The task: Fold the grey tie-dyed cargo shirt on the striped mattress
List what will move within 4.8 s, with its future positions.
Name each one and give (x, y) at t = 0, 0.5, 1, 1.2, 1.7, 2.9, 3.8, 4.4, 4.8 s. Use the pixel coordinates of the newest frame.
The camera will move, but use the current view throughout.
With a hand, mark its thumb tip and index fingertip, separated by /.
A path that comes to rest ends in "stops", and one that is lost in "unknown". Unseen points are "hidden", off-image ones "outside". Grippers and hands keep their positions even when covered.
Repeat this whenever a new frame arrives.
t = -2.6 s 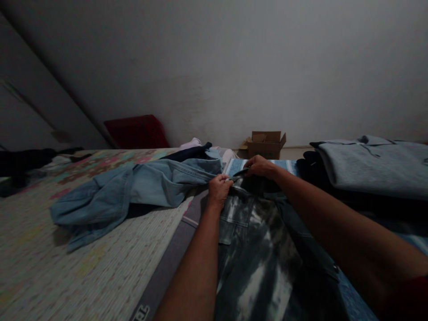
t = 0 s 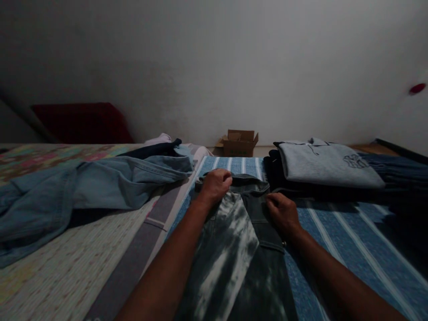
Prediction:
left hand: (229, 178)/(232, 179) (265, 192)/(265, 194) (264, 189)/(268, 190) (263, 190)/(268, 189) (259, 190)/(266, 187) (248, 195)/(243, 195) (261, 191)/(262, 193) (257, 193)/(265, 193) (260, 193)/(265, 187)
right hand: (268, 200)/(264, 201) (272, 196)/(267, 197) (270, 196)/(266, 192) (269, 198)/(266, 191) (268, 199)/(264, 198) (264, 200)/(259, 195) (265, 199)/(261, 197) (263, 199)/(259, 196) (263, 200)/(258, 193)

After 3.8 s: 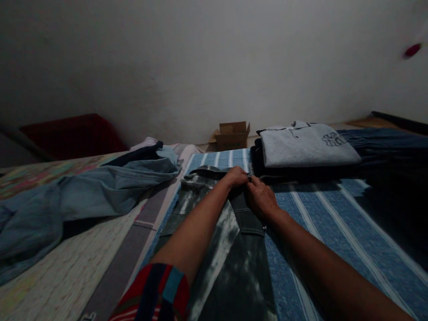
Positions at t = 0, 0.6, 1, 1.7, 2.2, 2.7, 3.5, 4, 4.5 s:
left hand: (246, 183)/(248, 184) (243, 185)/(251, 183) (246, 184)/(251, 178) (246, 185)/(247, 185) (246, 185)/(247, 186) (243, 183)/(247, 180) (228, 189)/(228, 190) (225, 195)/(225, 192) (222, 194)/(223, 191)
right hand: (249, 190)/(247, 188) (247, 190)/(244, 187) (247, 191)/(244, 185) (250, 189)/(244, 184) (254, 194)/(253, 196) (248, 190)/(252, 193) (244, 191)/(244, 191) (235, 198)/(241, 189) (231, 203)/(240, 187)

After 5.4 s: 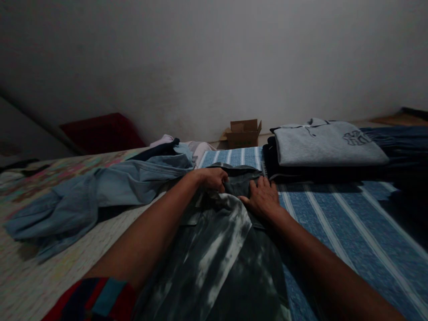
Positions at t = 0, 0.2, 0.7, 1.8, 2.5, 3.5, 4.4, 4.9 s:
grey tie-dyed cargo shirt: (227, 237) (227, 237) (226, 238) (224, 283) (220, 280) (193, 287) (205, 271) (191, 280)
left hand: (222, 196)/(228, 187) (220, 199)/(228, 187) (221, 199)/(227, 183) outside/(272, 277) (230, 283)/(237, 261) (66, 299)/(66, 297) unknown

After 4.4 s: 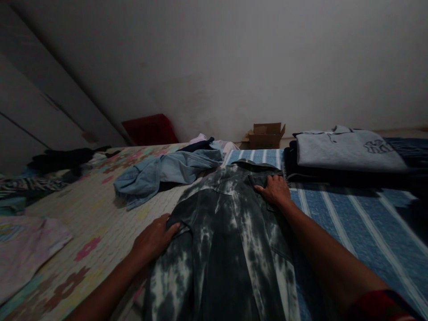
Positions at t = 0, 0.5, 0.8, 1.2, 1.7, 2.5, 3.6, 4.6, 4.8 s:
grey tie-dyed cargo shirt: (227, 235) (219, 235) (218, 233) (220, 233) (222, 229) (223, 231) (220, 245) (219, 238) (220, 237)

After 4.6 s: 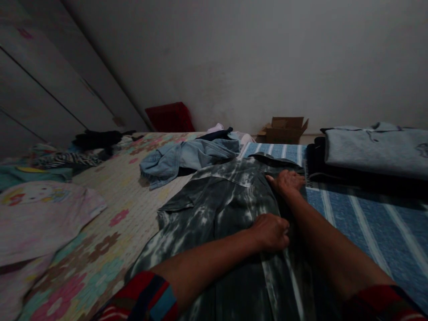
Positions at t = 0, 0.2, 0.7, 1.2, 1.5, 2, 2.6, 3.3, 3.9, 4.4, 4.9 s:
left hand: (284, 240)/(284, 239) (286, 221)/(279, 211) (275, 202)/(271, 197) (272, 206)/(274, 209) (274, 210)/(275, 217) (270, 206)/(272, 215) (251, 190)/(254, 190) (240, 198)/(238, 198) (235, 210)/(231, 211) (234, 210)/(231, 210) (227, 216)/(224, 210)
right hand: (268, 175)/(288, 175) (268, 175)/(287, 176) (267, 177)/(287, 176) (270, 173)/(288, 176) (270, 172)/(287, 175) (272, 172)/(287, 176) (260, 174)/(262, 174) (264, 176)/(265, 173) (264, 174)/(268, 174) (272, 176)/(267, 171) (275, 177)/(274, 172)

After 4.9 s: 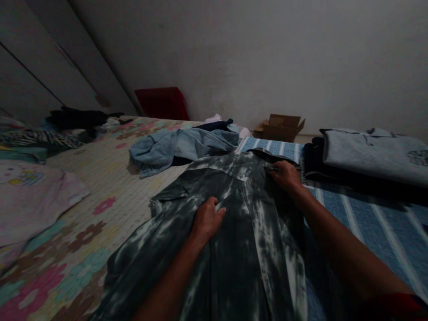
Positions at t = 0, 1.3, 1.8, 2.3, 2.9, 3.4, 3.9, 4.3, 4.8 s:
grey tie-dyed cargo shirt: (225, 220) (219, 234) (219, 229) (220, 220) (221, 212) (220, 209) stops
left hand: (223, 210)/(220, 203) (222, 209)/(221, 203) (221, 211)/(221, 205) (219, 210)/(220, 204) (233, 203)/(232, 199) (270, 185)/(265, 184) (255, 169)/(258, 175) (261, 176)/(261, 180) (261, 178)/(261, 182)
right hand: (273, 173)/(272, 168) outside outside outside (269, 174)/(266, 167) (268, 174)/(267, 172) (267, 172)/(268, 170) (265, 175)/(261, 166) (264, 170)/(264, 166)

